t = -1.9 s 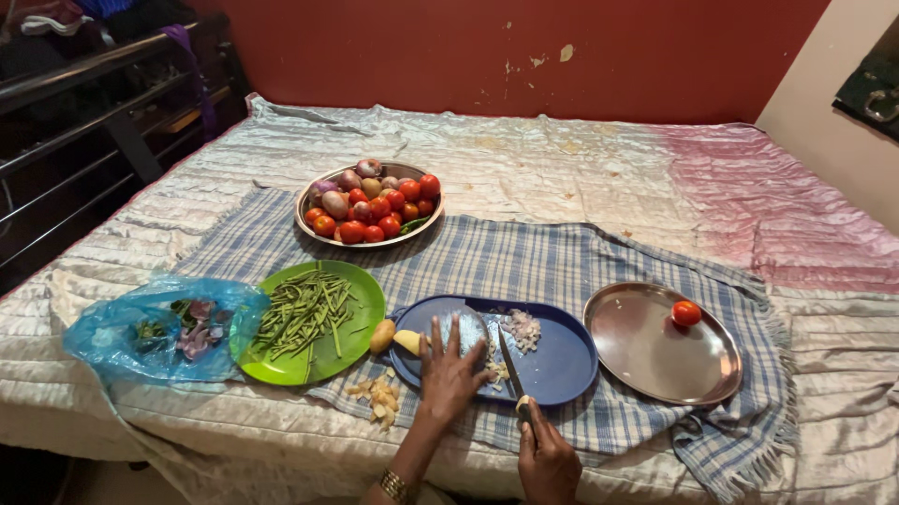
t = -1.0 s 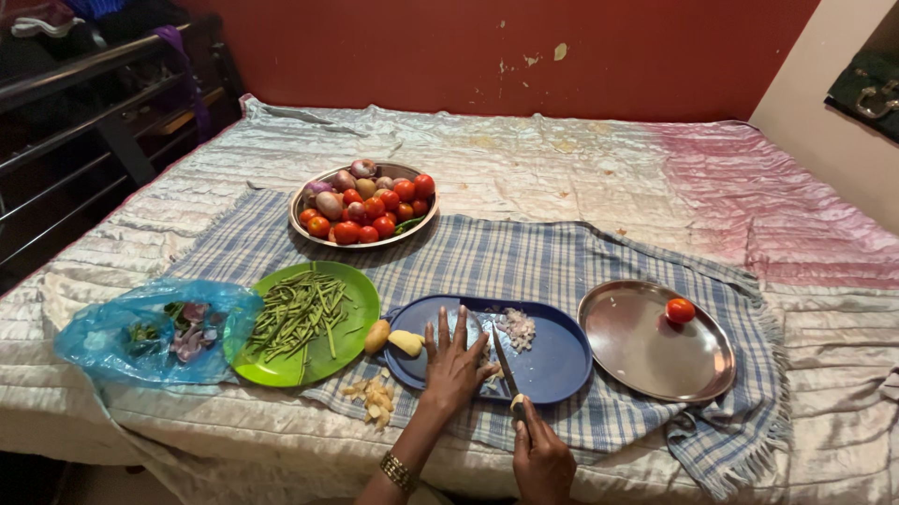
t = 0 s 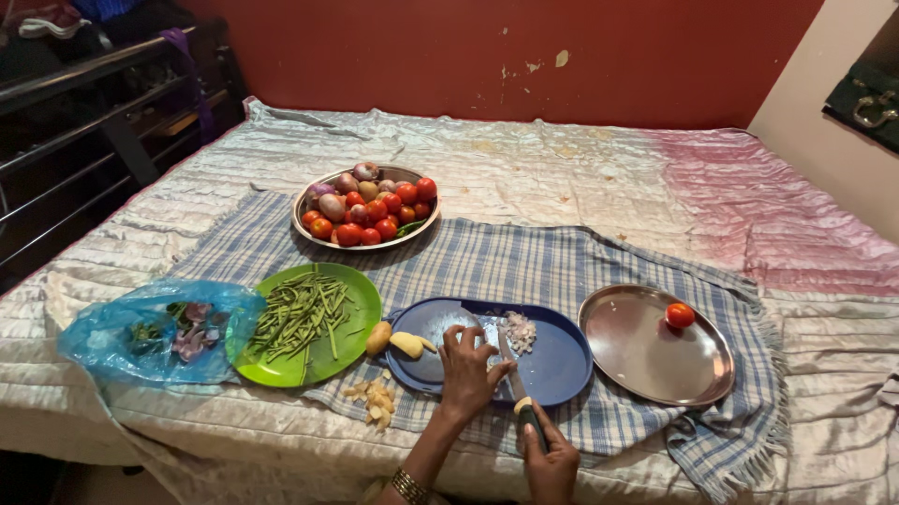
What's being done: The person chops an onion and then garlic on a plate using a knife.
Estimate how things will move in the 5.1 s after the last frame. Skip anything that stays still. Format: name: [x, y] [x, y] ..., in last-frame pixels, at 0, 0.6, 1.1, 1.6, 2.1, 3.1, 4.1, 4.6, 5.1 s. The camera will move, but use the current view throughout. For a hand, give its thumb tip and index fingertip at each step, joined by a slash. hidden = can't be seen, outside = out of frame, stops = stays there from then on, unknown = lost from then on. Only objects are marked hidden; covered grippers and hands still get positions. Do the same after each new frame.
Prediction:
dark-handled kitchen knife: [520, 393] [522, 401] [546, 400] [554, 400] [553, 399] [482, 379] [476, 384] [473, 377] [471, 374]
left hand: [513, 369]/[494, 356] [492, 325]/[486, 333] [472, 353]/[485, 341] [499, 360]/[505, 362] [504, 362]/[504, 357] [457, 349]/[452, 344] stops
right hand: [528, 426]/[535, 402] [538, 435]/[535, 411] [552, 432]/[563, 404] [556, 435]/[564, 404] [557, 436]/[564, 404] [489, 417]/[493, 383] [481, 419]/[485, 386] [474, 410]/[478, 377] [477, 407]/[478, 374]

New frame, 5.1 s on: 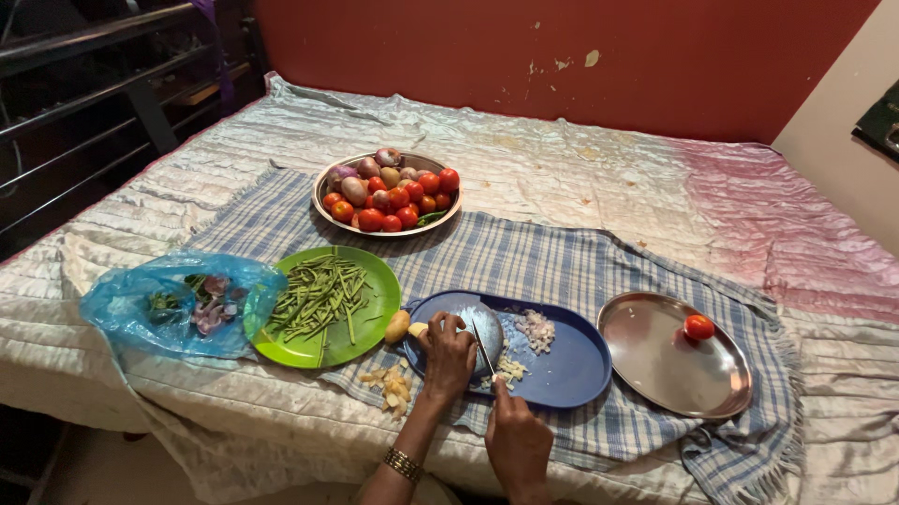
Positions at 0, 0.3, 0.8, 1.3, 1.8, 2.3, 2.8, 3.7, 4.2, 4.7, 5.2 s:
dark-handled kitchen knife: [493, 373] [492, 379] [492, 374] [490, 384] [538, 395] [554, 398] [551, 399] [500, 391] [493, 391] [494, 389] [547, 401]
left hand: [477, 347]/[472, 342] [476, 347]/[471, 340] [476, 349]/[471, 341] [475, 348]/[467, 341] [479, 349]/[479, 351] [490, 368]/[493, 373] [495, 368]/[498, 372] [478, 350]/[472, 344] [476, 351]/[471, 345] [476, 351]/[472, 344] [500, 371]/[500, 368]
right hand: [497, 407]/[500, 373] [492, 414]/[497, 380] [495, 407]/[500, 374] [488, 417]/[496, 387] [538, 435]/[547, 397] [556, 440]/[565, 405] [552, 441]/[561, 406] [504, 429]/[509, 391] [496, 427]/[499, 393] [494, 420]/[501, 391] [550, 445]/[556, 408]

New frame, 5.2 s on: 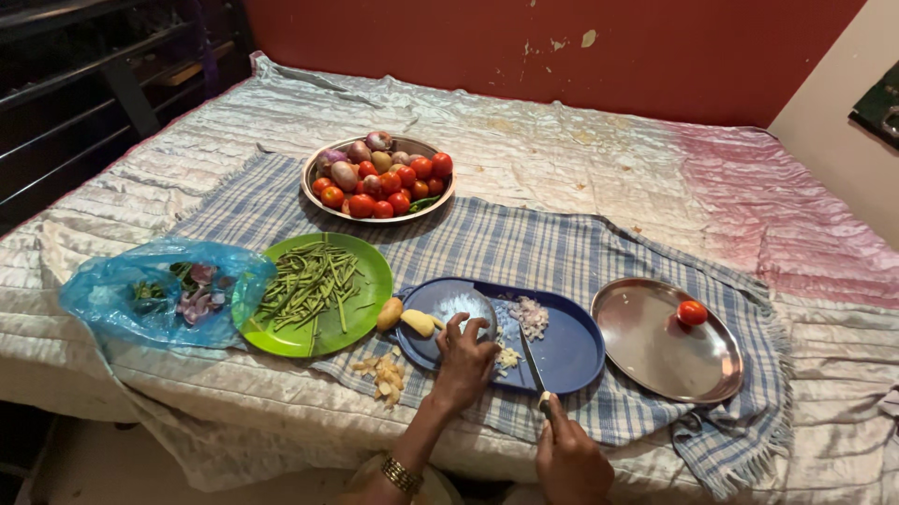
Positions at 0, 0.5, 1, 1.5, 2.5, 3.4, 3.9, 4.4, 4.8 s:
dark-handled kitchen knife: [542, 389] [543, 391] [521, 391] [494, 377] [487, 369] [484, 357] [495, 365] [488, 361] [485, 361]
slender pale yellow garlic piece: [438, 323] [443, 327] [450, 326] [470, 330] stops
left hand: [496, 358]/[496, 356] [449, 342]/[436, 316] [440, 323]/[441, 317] [468, 332]/[465, 329] stops
right hand: [545, 431]/[552, 395] [548, 429]/[555, 396] [528, 433]/[534, 394] [498, 412]/[506, 381] [487, 405]/[496, 374] [482, 390]/[490, 360] [494, 398]/[503, 369] [488, 391]/[495, 364] [486, 391]/[494, 363]

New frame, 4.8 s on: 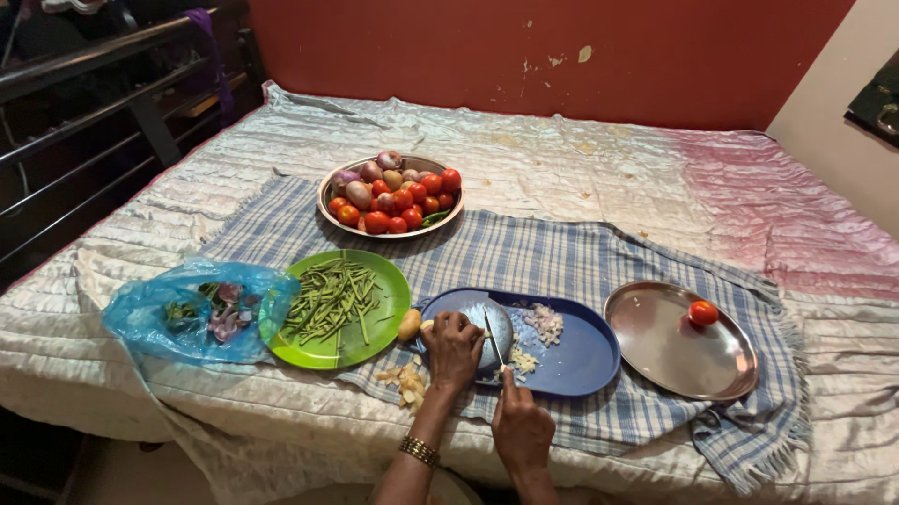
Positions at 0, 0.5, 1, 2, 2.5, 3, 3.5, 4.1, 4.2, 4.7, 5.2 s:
right hand: [504, 395]/[510, 367] [502, 398]/[505, 364] [510, 409]/[508, 374] [508, 405]/[509, 371] [504, 405]/[507, 369] [504, 409]/[507, 370] [508, 413]/[508, 375] [498, 403]/[501, 364] stops

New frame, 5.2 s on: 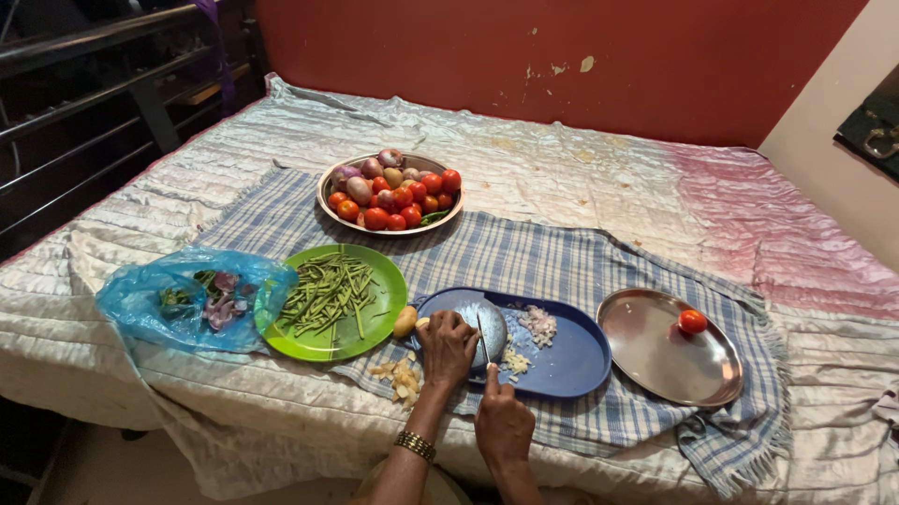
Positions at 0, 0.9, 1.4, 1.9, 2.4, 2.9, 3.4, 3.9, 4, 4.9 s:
dark-handled kitchen knife: [489, 363] [498, 368] [486, 357] [488, 350] [490, 338] [496, 332] [499, 341] stops
right hand: [492, 398]/[496, 363] [502, 403]/[506, 368] [489, 393]/[493, 358] [494, 385]/[496, 349] [497, 359]/[496, 337] [500, 353]/[503, 329] [502, 366]/[504, 342] [503, 362]/[505, 339] [503, 365]/[504, 342] [498, 370]/[503, 346]

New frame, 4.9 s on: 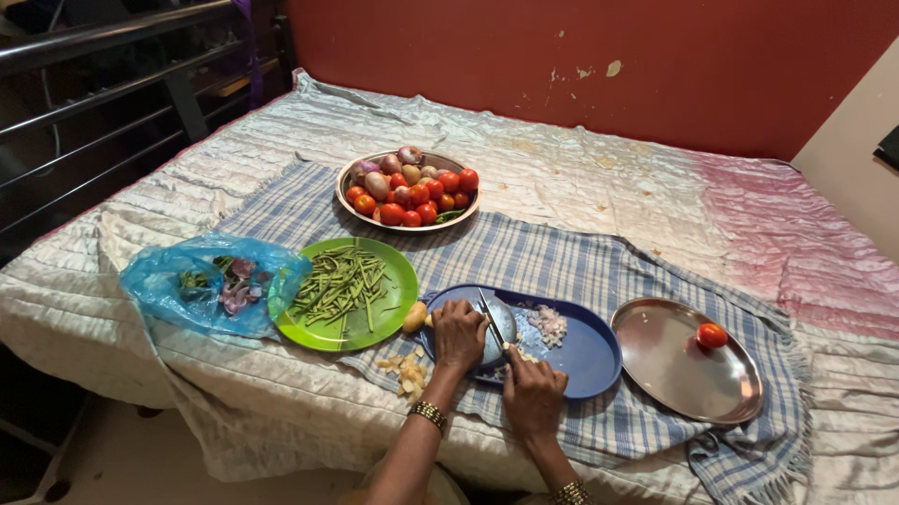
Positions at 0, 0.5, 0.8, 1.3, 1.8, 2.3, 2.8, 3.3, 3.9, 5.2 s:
dark-handled kitchen knife: [504, 345] [503, 341] [503, 341] [502, 346] [513, 346] [504, 348] [503, 353] [508, 363] [505, 361] [500, 356]
right hand: [506, 369]/[512, 346] [505, 365]/[509, 343] [506, 364]/[508, 343] [505, 369]/[506, 347] [514, 369]/[515, 349] [508, 371]/[509, 349] [511, 377]/[507, 354] [518, 397]/[516, 366] [511, 392]/[512, 362] [512, 384]/[508, 354]

